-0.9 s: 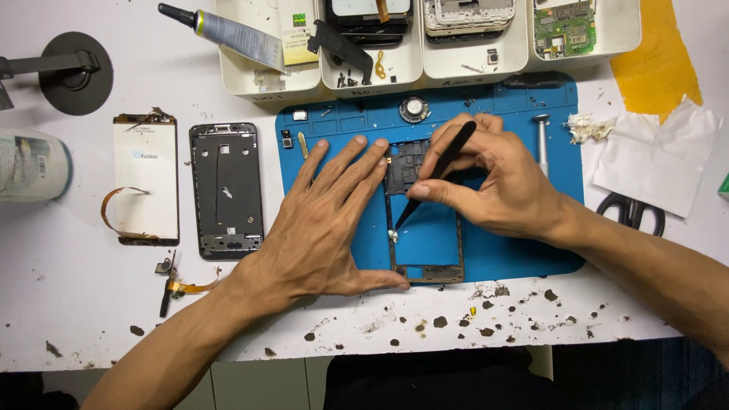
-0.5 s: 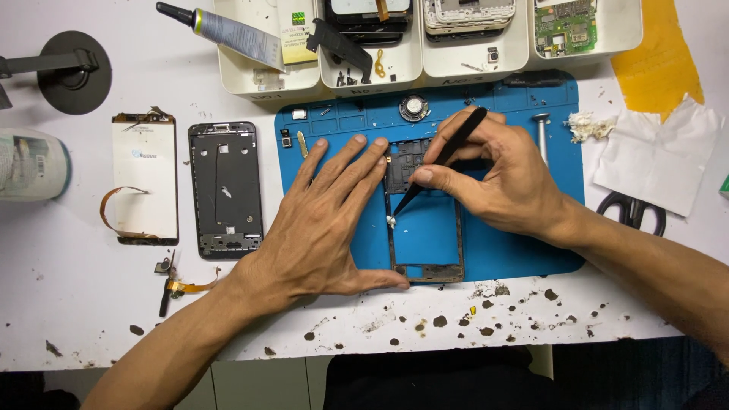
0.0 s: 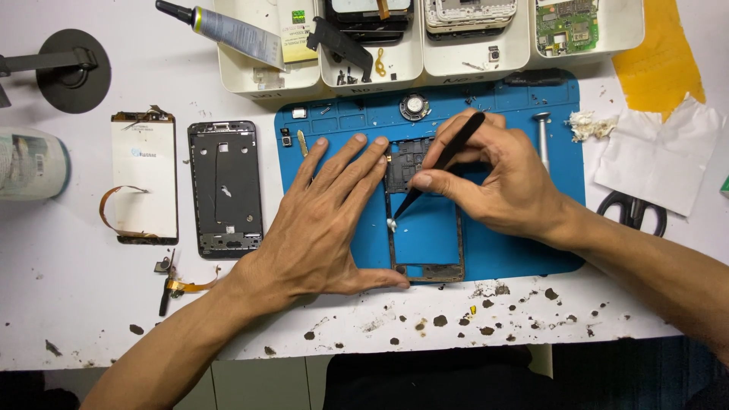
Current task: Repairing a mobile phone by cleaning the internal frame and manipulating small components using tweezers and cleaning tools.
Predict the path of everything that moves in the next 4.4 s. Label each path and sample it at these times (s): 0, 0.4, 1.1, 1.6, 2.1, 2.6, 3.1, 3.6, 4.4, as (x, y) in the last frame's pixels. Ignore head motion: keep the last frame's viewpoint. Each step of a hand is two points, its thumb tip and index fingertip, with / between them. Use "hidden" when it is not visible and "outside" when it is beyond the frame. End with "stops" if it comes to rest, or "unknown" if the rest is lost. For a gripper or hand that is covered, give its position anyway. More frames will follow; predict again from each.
black tweezers: (440, 163) (441, 161) (441, 158) (442, 164) (438, 167) (440, 165) (439, 164) (449, 148) (449, 148)
small white cleaning wad: (392, 224) (390, 222) (391, 219) (395, 229) (392, 230) (394, 228) (394, 227) (392, 206) (392, 207)
right hand: (414, 184)/(422, 165) (415, 179)/(424, 162) (415, 178)/(425, 160) (416, 177)/(426, 165) (412, 183)/(422, 168) (413, 181)/(422, 168) (414, 182)/(422, 168) (423, 159)/(436, 145) (424, 159)/(438, 143)

